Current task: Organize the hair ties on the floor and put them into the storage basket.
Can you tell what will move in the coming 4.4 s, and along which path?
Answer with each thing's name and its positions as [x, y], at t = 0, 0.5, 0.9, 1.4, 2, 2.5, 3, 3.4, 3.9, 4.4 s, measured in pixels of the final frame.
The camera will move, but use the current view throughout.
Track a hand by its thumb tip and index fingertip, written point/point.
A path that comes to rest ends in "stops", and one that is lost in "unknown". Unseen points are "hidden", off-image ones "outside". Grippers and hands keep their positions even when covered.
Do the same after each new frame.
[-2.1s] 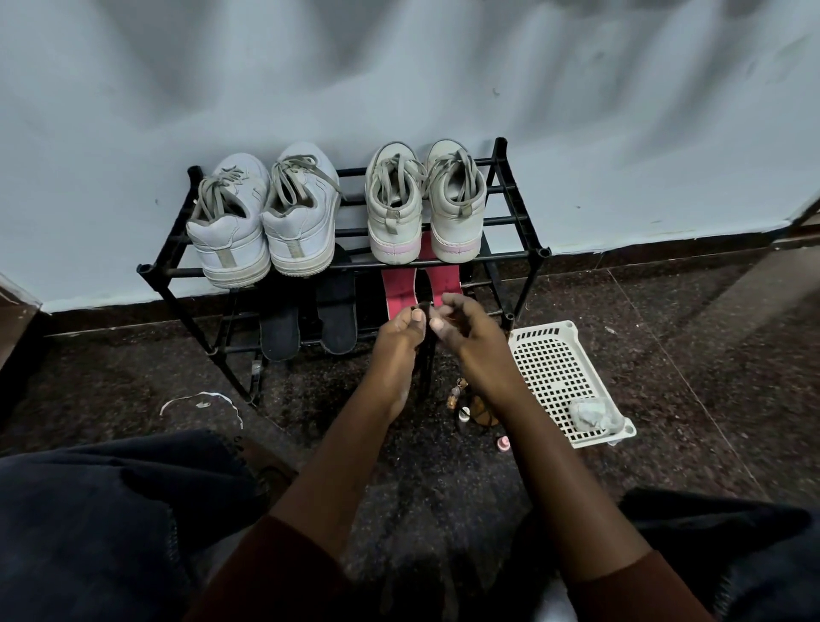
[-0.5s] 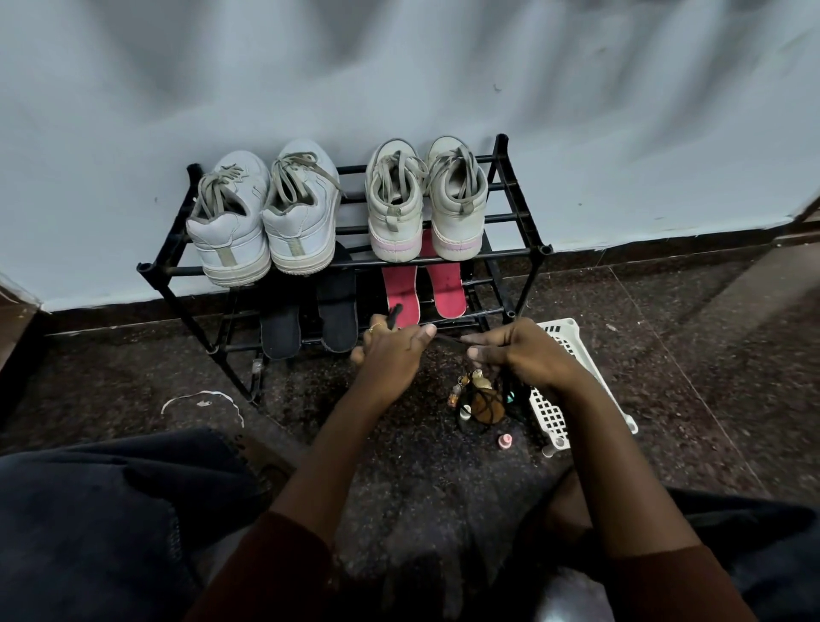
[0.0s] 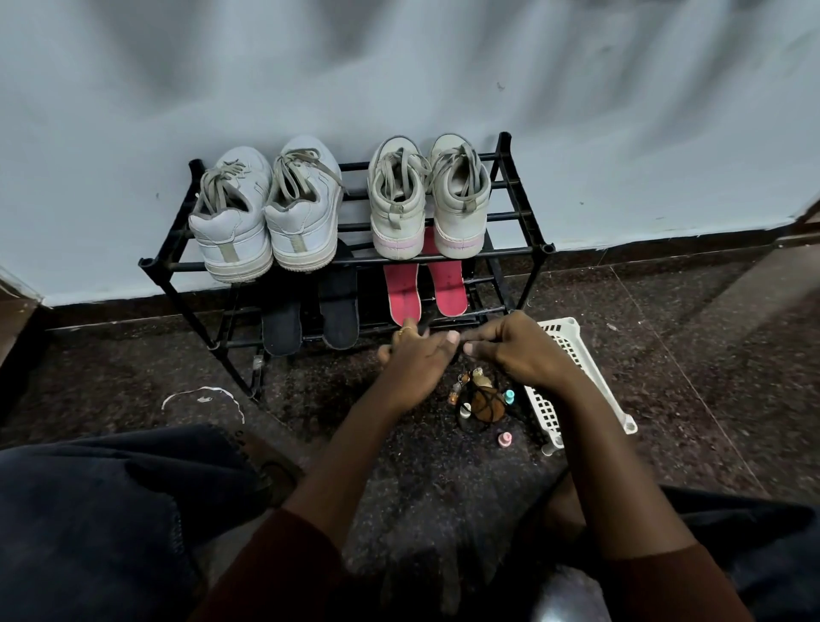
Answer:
black shoelace: [460, 342] [463, 329] [443, 373] [454, 377] [507, 369] [537, 345] [576, 350] [572, 358] [576, 363] [576, 363]
left hand: [453, 330]/[461, 336] [449, 327]/[452, 321] [431, 320]/[448, 330] [442, 322]/[465, 324] [480, 295]/[502, 314] [520, 310]/[530, 316] [573, 336]/[577, 345] [565, 345]/[562, 341] [521, 360]/[527, 358] [458, 420]/[451, 410]
right hand: [464, 345]/[457, 346] [486, 333]/[480, 328] [455, 358]/[444, 360] [446, 338]/[462, 306] [497, 306]/[528, 300] [528, 349]/[524, 357] [587, 367]/[582, 369] [590, 370]/[589, 373] [542, 388]/[539, 382] [512, 416]/[508, 407]

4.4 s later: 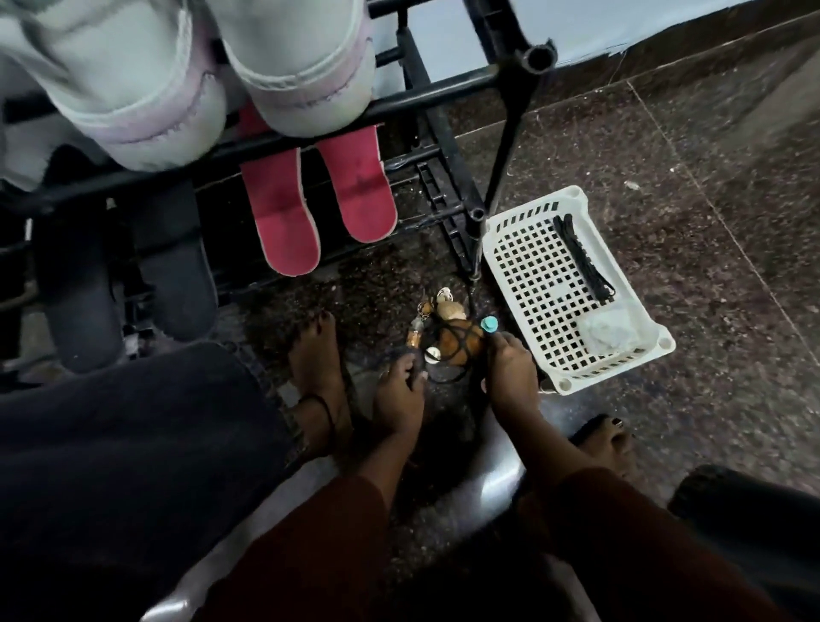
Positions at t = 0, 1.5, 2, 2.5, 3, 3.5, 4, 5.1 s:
black shoelace: [451, 354] [504, 398] [632, 204] [521, 274] [529, 206] [475, 320] [524, 223] [502, 224]
left hand: [422, 374]/[412, 359] [480, 315]/[494, 317] [383, 243]/[404, 274] [497, 134]/[496, 179] [332, 45]/[359, 113] [486, 125]/[495, 214] [369, 70]/[392, 147] [373, 96]/[391, 164]
right hand: [496, 356]/[490, 342] [636, 368]/[551, 284] outside [500, 137]/[476, 129] [625, 255]/[615, 263] [495, 185]/[468, 168] [589, 254]/[570, 282] [565, 244]/[550, 254]

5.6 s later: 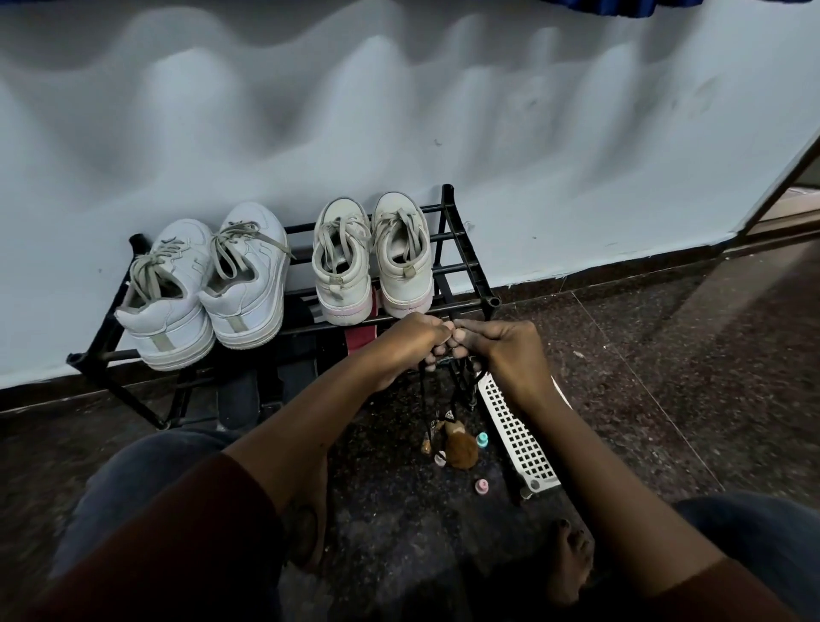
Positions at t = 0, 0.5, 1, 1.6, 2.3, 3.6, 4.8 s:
black shoelace: [459, 372] [470, 367] [452, 380] [447, 358] [463, 366] [459, 348] [473, 370]
left hand: [454, 323]/[459, 345] [428, 315]/[433, 333] [439, 337]/[442, 358] [435, 329]/[439, 352] [431, 319]/[439, 340] [434, 300]/[439, 290] [472, 319]/[482, 311]
right hand: [456, 333]/[450, 323] [498, 379]/[498, 398] [447, 352]/[439, 353] [453, 335]/[447, 327] [479, 372]/[473, 386] [462, 357]/[459, 361] [465, 324]/[475, 317]

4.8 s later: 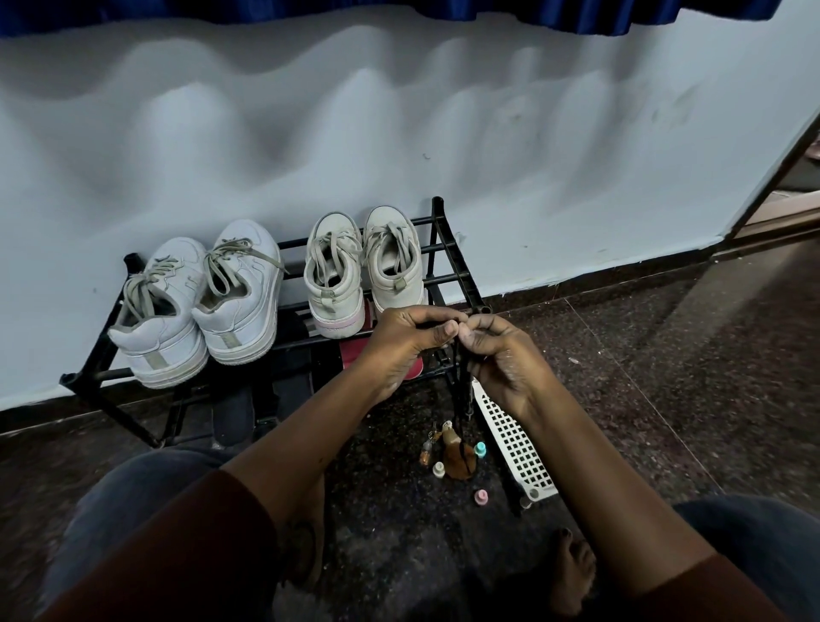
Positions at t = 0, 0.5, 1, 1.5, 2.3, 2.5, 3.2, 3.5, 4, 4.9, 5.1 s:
black shoelace: [464, 378] [460, 380] [453, 361] [466, 392] [475, 402] [463, 379] [461, 381] [459, 373] [445, 371] [456, 398] [453, 388]
left hand: [461, 328]/[470, 320] [433, 307]/[438, 306] [344, 298]/[344, 284] [453, 343]/[447, 374] [464, 353]/[475, 362] [456, 357]/[454, 377] [460, 358]/[468, 365] [441, 363]/[445, 381] [430, 341]/[426, 320] [460, 345]/[473, 334] [455, 336]/[472, 333]
right hand: [455, 333]/[464, 326] [442, 339]/[435, 335] [487, 375]/[497, 394] [453, 360]/[449, 355] [463, 359]/[458, 348] [470, 362]/[464, 354] [461, 363]/[453, 356] [480, 362]/[474, 360] [478, 372]/[471, 371] [463, 341]/[474, 331] [457, 338]/[476, 330]

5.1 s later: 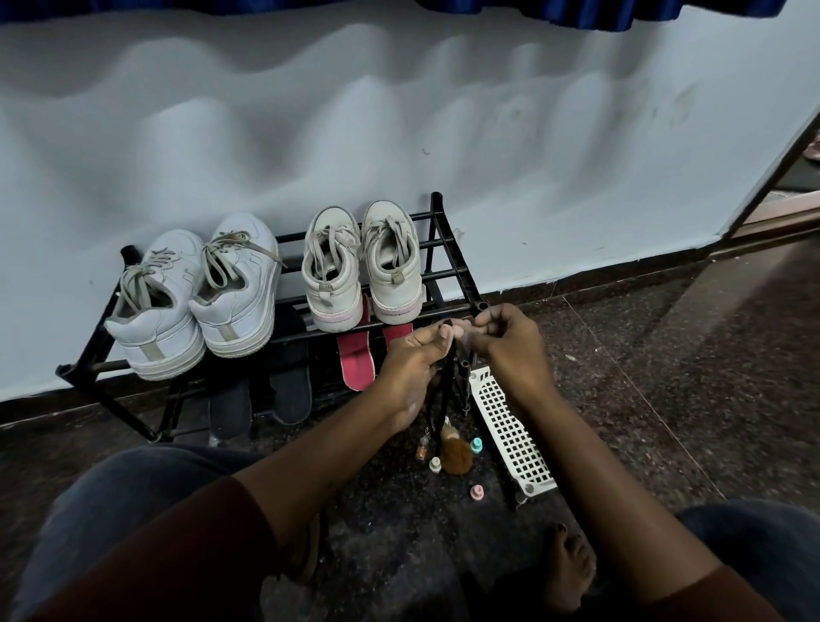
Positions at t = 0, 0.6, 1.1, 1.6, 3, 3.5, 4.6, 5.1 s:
black shoelace: [450, 382] [435, 354] [415, 362] [394, 349] [496, 369] [529, 403] stops
small pink bottle-shaped trinket: [477, 492] [477, 492] [477, 492] [477, 492] [477, 492] [477, 492] [477, 492] [497, 482]
left hand: [452, 331]/[470, 327] [402, 301]/[411, 298] [339, 301]/[344, 296] [389, 298]/[405, 302] [494, 342]/[507, 352] [520, 374]/[531, 383] [501, 410]/[498, 411] [438, 475]/[437, 463]
right hand: [454, 332]/[473, 325] [441, 356]/[426, 360] [477, 382]/[467, 389] [486, 360]/[472, 359] [483, 383]/[469, 381] [540, 422]/[534, 429] [496, 469]/[499, 459] [474, 486]/[478, 489]

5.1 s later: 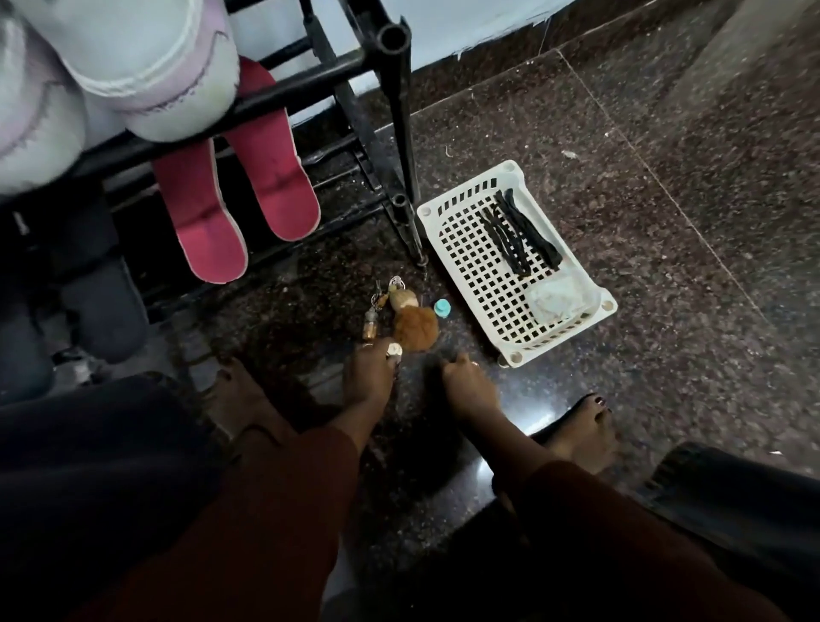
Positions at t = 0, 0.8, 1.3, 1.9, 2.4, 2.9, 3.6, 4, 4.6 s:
small cream bottle-shaped trinket: [393, 351] [506, 285] [513, 285] stops
small pink bottle-shaped trinket: [474, 353] [517, 326] stops
small teal bottle-shaped trinket: [442, 308] [442, 308] hidden hidden [485, 302] stops
brown pom-pom doll keychain: [413, 322] [413, 322] [413, 322] [413, 322] [413, 322] [413, 322] [404, 340] [386, 352] [410, 364]
tiny amber bottle keychain: [370, 326] [370, 326] [370, 326] [370, 326] [370, 326] [373, 319] [375, 308] [354, 318] [372, 330]
left hand: [396, 356]/[394, 340] [504, 290]/[505, 275] [462, 305]/[463, 289] [403, 329]/[408, 317] [371, 334]/[372, 319] [371, 320]/[356, 315] [369, 310]/[361, 309] [352, 320]/[351, 319] [369, 328]/[371, 323]
right hand: [443, 365]/[449, 364] [528, 325]/[527, 321] [496, 322]/[501, 316] [446, 310]/[445, 304] [493, 308]/[498, 306] [421, 291]/[424, 292] [391, 287]/[401, 294] [411, 287]/[404, 292] [406, 342]/[406, 303]

